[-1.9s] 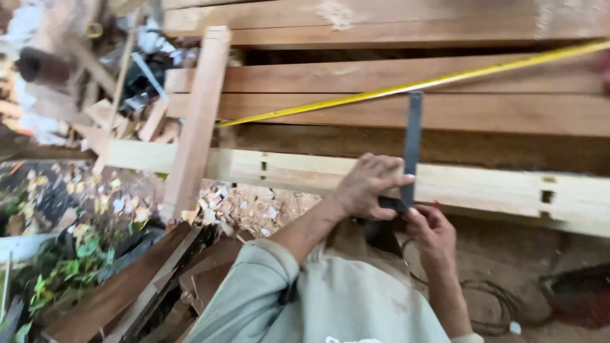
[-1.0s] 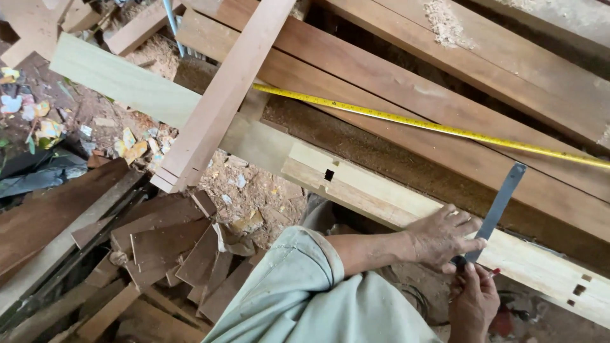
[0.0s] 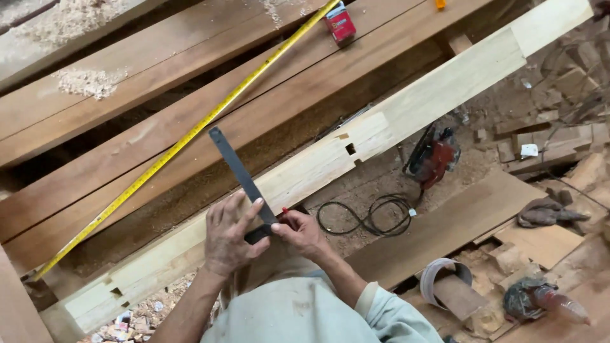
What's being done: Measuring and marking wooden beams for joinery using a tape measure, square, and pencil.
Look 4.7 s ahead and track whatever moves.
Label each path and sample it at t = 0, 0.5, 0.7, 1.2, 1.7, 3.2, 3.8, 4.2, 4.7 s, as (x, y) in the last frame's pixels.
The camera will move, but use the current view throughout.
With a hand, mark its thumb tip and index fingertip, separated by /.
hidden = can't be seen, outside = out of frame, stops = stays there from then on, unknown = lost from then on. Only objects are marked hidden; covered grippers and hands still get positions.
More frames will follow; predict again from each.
red-capped marking pen: (283, 212) (286, 216) (290, 211) (291, 209) (292, 208) (291, 207) (292, 206) (318, 209) (284, 203)
right hand: (272, 227)/(276, 223) (278, 229)/(278, 225) (278, 228)/(277, 224) (280, 228)/(277, 223) (281, 226)/(277, 222) (280, 226)/(277, 221) (281, 226)/(278, 221) (302, 196)/(297, 201) (267, 198)/(267, 191)

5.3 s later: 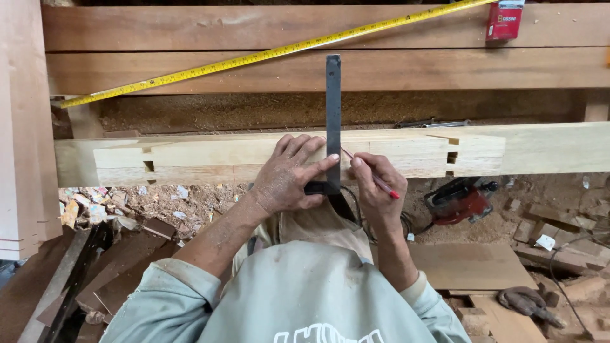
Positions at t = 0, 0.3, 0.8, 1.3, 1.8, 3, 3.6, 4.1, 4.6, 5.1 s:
black metal try square: (334, 131) (334, 131) (334, 130) (334, 131) (334, 131) (361, 131) stops
red-capped marking pen: (371, 174) (373, 186) (370, 196) (369, 201) (370, 199) (388, 189) stops
left hand: (321, 195)/(338, 156) (322, 194)/(339, 156) (322, 195)/(340, 157) (322, 195)/(340, 158) (322, 195)/(339, 158) (348, 195)/(368, 157) (350, 196)/(369, 157) stops
right hand: (354, 158)/(353, 154) (357, 172)/(355, 170) (355, 180)/(353, 177) (355, 184)/(352, 181) (356, 183)/(353, 180) (362, 189)/(361, 184) stops

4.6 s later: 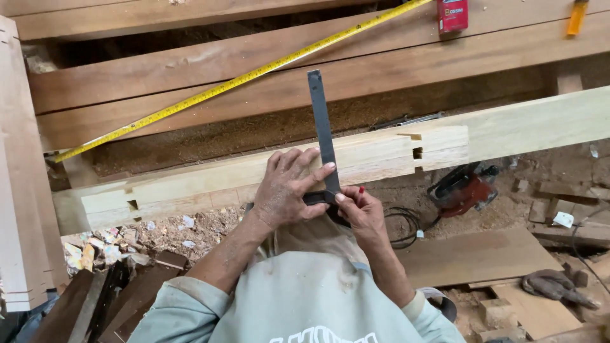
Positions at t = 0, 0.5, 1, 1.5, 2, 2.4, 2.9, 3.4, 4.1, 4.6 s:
red-capped marking pen: (360, 193) (359, 192) (360, 192) (360, 192) (384, 177) (372, 171) (371, 174) (370, 184) (367, 195) (365, 195)
right hand: (337, 196)/(335, 192) (336, 195)/(333, 192) (336, 195)/(334, 192) (337, 195)/(335, 193) (381, 161)/(363, 163) (358, 158)/(356, 155) (354, 161)/(352, 158) (354, 173)/(350, 172) (353, 182)/(349, 180) (353, 184)/(348, 182)

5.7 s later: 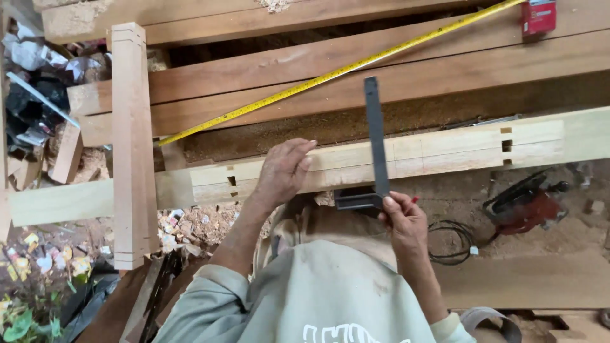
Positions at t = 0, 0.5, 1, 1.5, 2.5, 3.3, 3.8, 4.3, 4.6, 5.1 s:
black metal try square: (377, 148) (313, 150) stops
red-capped marking pen: (413, 200) (347, 197) (347, 196) (347, 194) (326, 201) (342, 193) stops
left hand: (314, 165)/(317, 144) (310, 213)/(315, 161) (308, 204)/(314, 166) stops
right hand: (385, 200)/(385, 195) (323, 195)/(323, 190) (324, 192)/(325, 190) (323, 193)/(324, 190) (319, 197)/(322, 185) (322, 195)/(321, 190) stops

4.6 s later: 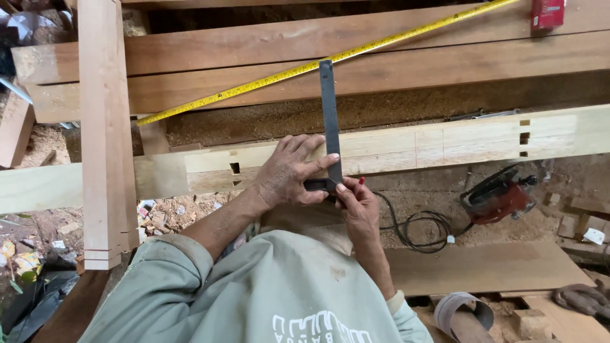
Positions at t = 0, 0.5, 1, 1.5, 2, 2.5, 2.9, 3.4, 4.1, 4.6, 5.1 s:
black metal try square: (332, 131) (332, 133) (332, 132) (332, 130) (330, 130) (331, 130) (331, 130) (331, 129) (331, 129) (330, 129) (311, 132)
red-capped marking pen: (361, 182) (360, 182) (360, 185) (378, 176) (364, 170) (362, 171) (365, 182) (362, 168) (367, 175) (386, 204) (341, 191)
left hand: (324, 194)/(338, 155) (324, 195)/(338, 156) (325, 195)/(337, 158) (325, 194)/(337, 157) (324, 194)/(336, 155) (326, 194)/(337, 155) (326, 194)/(336, 156) (325, 194)/(336, 155) (324, 193)/(336, 155) (323, 193)/(334, 156) (305, 195)/(317, 158)
right hand: (339, 186)/(337, 180) (339, 187)/(337, 180) (341, 186)/(339, 182) (371, 163)/(365, 159) (350, 157)/(351, 151) (350, 159)/(350, 153) (356, 170)/(354, 165) (353, 154)/(351, 150) (357, 162)/(354, 158) (372, 183)/(357, 192) (319, 187)/(318, 182)

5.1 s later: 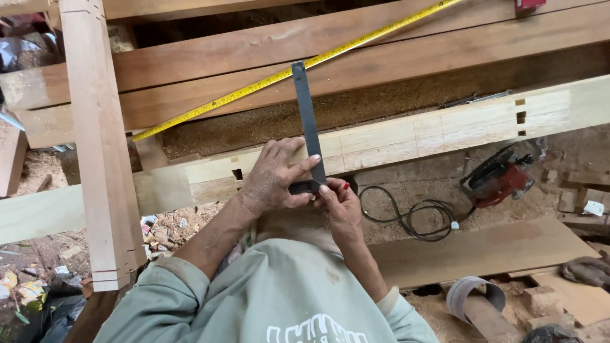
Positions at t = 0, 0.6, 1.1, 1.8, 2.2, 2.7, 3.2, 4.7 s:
red-capped marking pen: (345, 189) (339, 189) (341, 188) (340, 188) (339, 186) (356, 189) (339, 185) (340, 171)
right hand: (323, 187)/(321, 182) (314, 188)/(314, 181) (315, 188)/(314, 182) (315, 189)/(314, 183) (314, 189)/(314, 183) (359, 175)/(341, 172) (329, 173)/(328, 165) (330, 156)/(326, 153)

